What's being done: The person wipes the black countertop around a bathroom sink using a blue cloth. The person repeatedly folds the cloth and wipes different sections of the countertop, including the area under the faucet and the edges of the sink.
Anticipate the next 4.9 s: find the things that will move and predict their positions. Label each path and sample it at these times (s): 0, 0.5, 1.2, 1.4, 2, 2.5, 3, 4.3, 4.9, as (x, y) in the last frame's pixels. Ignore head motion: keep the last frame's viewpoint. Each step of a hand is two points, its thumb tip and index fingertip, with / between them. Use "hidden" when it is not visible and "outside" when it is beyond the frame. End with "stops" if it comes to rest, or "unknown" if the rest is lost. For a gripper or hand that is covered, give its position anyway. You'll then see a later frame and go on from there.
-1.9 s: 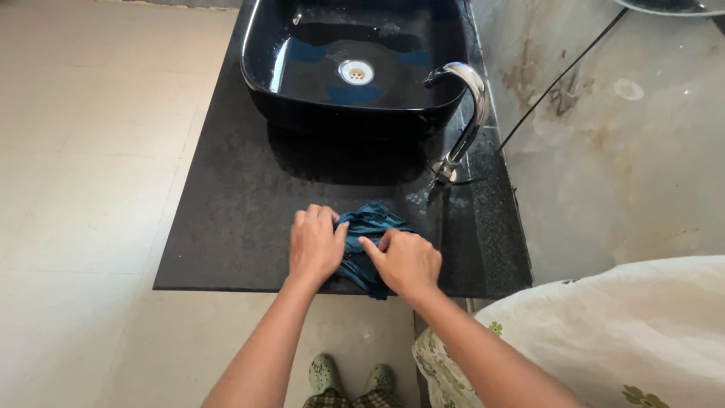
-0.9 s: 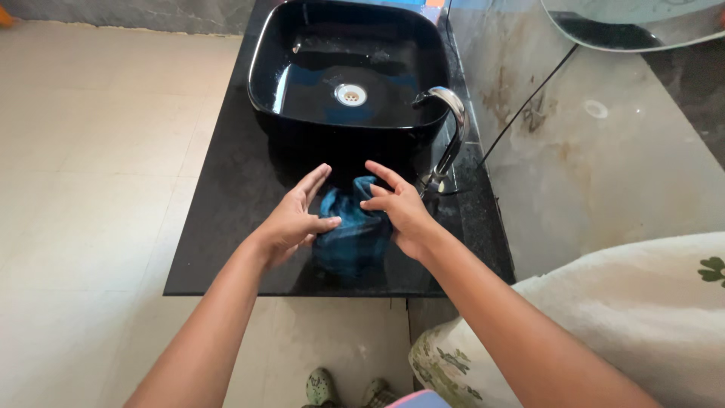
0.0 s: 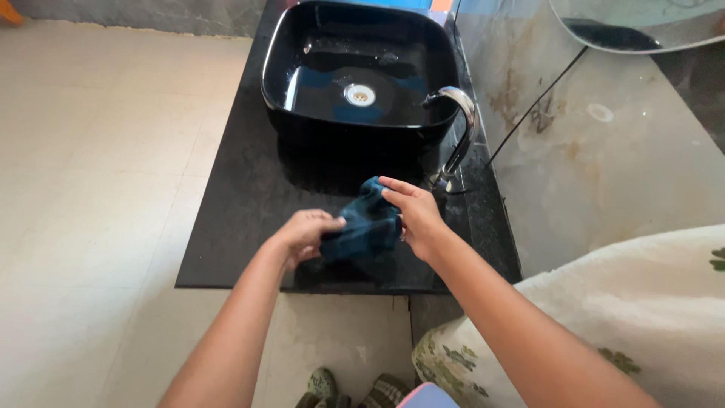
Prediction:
blue checked cloth: (365, 224) (344, 247) (347, 183) (348, 175) (337, 175) (337, 181) (340, 179) (343, 181) (375, 204)
left hand: (345, 222)/(339, 227) (333, 230)/(330, 228) (324, 179)/(326, 149) (315, 178)/(328, 154) (331, 207)/(314, 211) (318, 200)/(314, 207) (321, 200)/(320, 207) (368, 202)/(353, 173) (398, 237)/(403, 209)
right hand: (384, 192)/(374, 181) (377, 224)/(378, 222) (378, 153)/(376, 150) (390, 164)/(392, 148) (343, 196)/(359, 207) (344, 194)/(350, 200) (356, 190)/(358, 197) (411, 216)/(421, 190) (419, 215)/(425, 195)

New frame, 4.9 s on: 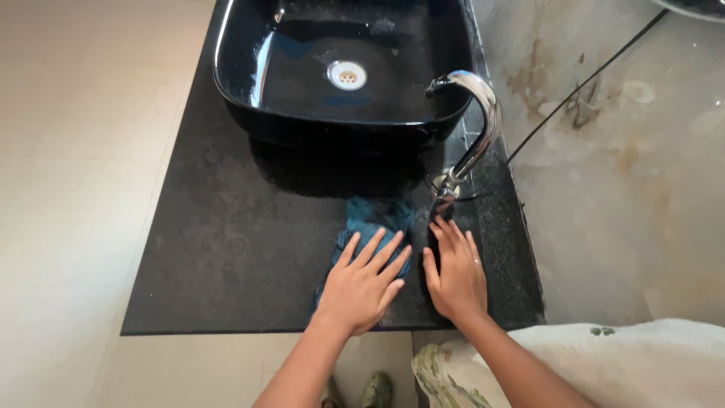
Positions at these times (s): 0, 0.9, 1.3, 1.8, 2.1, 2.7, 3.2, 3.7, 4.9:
blue checked cloth: (372, 240) (380, 209) (355, 189) (285, 189) (360, 197) (231, 186) (385, 205) (241, 201) (249, 208)
left hand: (401, 283)/(407, 246) (413, 229)/(427, 201) (371, 193)/(378, 164) (322, 207)/(309, 174) (400, 218)/(400, 184) (268, 185)/(256, 152) (421, 235)/(419, 201) (260, 219)/(248, 184) (280, 215)/(263, 179)
right hand: (428, 249)/(435, 223) (431, 245)/(459, 212) (428, 246)/(455, 212) (429, 247)/(455, 213) (428, 247)/(456, 210) (427, 248)/(454, 213) stops

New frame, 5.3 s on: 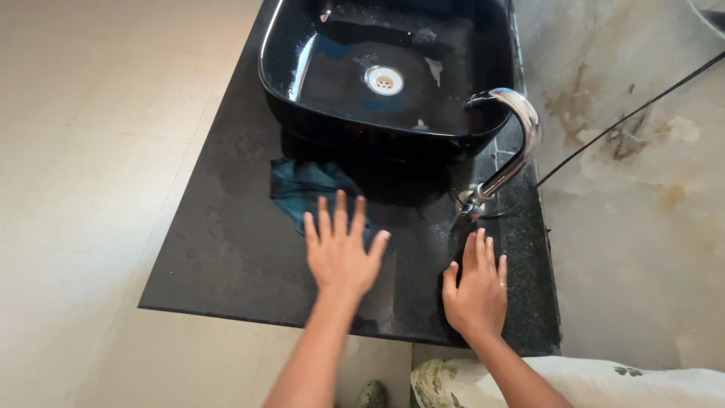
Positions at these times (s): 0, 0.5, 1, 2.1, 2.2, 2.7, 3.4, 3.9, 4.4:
blue checked cloth: (323, 204) (344, 211) (341, 209) (388, 218) (407, 231) (310, 186) (381, 191) (289, 179) (412, 251)
left hand: (383, 233)/(358, 196) (409, 250)/(380, 206) (380, 216)/(348, 187) (415, 255)/(422, 223) (435, 265)/(444, 231) (345, 185)/(339, 150) (406, 214)/(418, 181) (312, 179)/(311, 148) (445, 284)/(450, 246)

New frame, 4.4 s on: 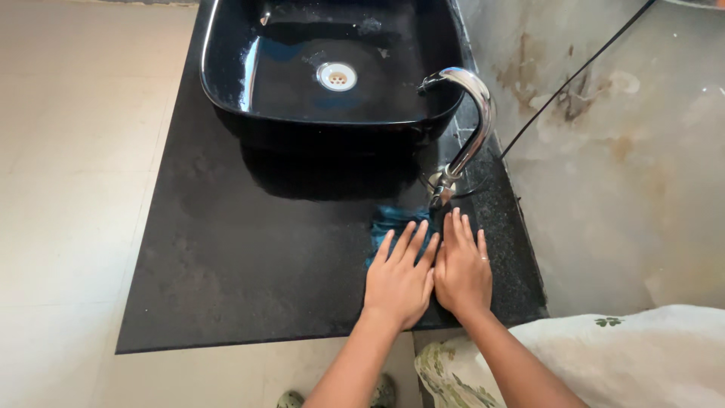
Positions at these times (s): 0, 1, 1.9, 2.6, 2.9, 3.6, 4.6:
blue checked cloth: (399, 244) (364, 258) (276, 240) (235, 201) (243, 229) (379, 222) (389, 224)
left hand: (435, 271)/(435, 233) (404, 282)/(399, 239) (322, 262)/(302, 220) (272, 190)/(252, 159) (287, 243)/(265, 209) (416, 246)/(406, 209) (427, 250)/(410, 215)

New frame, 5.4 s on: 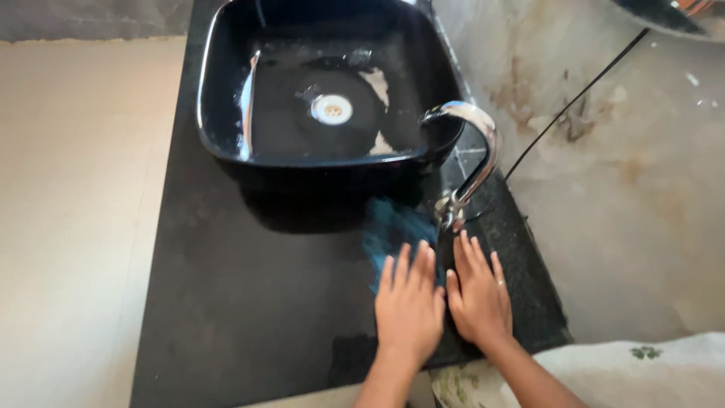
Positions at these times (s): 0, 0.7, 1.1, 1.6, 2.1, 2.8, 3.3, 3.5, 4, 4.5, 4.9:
blue checked cloth: (401, 249) (406, 220) (399, 269) (392, 212) (371, 279) (364, 286) (339, 229) (349, 260) (325, 229) (344, 271) (337, 236)
left hand: (440, 289)/(426, 250) (439, 226)/(425, 195) (433, 305)/(413, 264) (422, 216)/(414, 183) (402, 294)/(385, 255) (400, 309)/(385, 267) (368, 228)/(353, 196) (383, 286)/(365, 248) (358, 227)/(343, 193) (383, 299)/(365, 259) (371, 242)/(353, 206)

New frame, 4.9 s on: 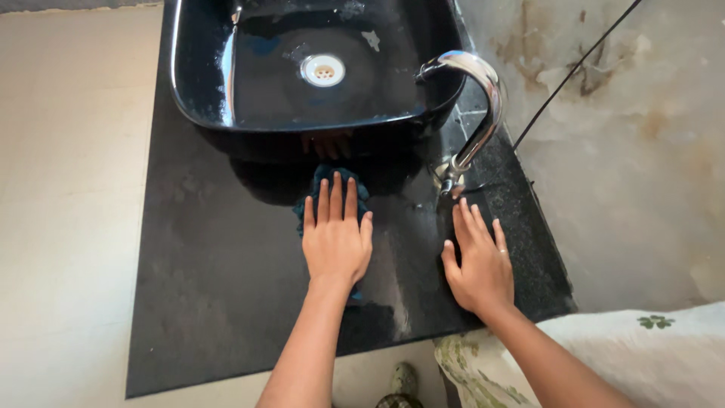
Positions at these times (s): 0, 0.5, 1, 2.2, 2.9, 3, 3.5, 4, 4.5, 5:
blue checked cloth: (333, 210) (338, 261) (333, 211) (337, 256) (340, 270) (344, 276) (342, 261) (346, 259) (342, 263) (338, 260)
left hand: (369, 214)/(349, 178) (377, 288)/(359, 243) (370, 211)/(354, 175) (327, 285)/(320, 292) (326, 314)/(317, 307) (321, 322)/(310, 319) (359, 253)/(342, 217) (341, 238)/(337, 216) (344, 251)/(336, 247) (321, 243)/(321, 233)
right hand: (447, 244)/(459, 202) (449, 245)/(460, 207) (449, 243)/(459, 202) (356, 290)/(369, 297) (375, 294)/(388, 288) (376, 307)/(389, 304) (420, 261)/(439, 218) (420, 261)/(437, 216) (418, 260)/(435, 217) (344, 242)/(344, 233)

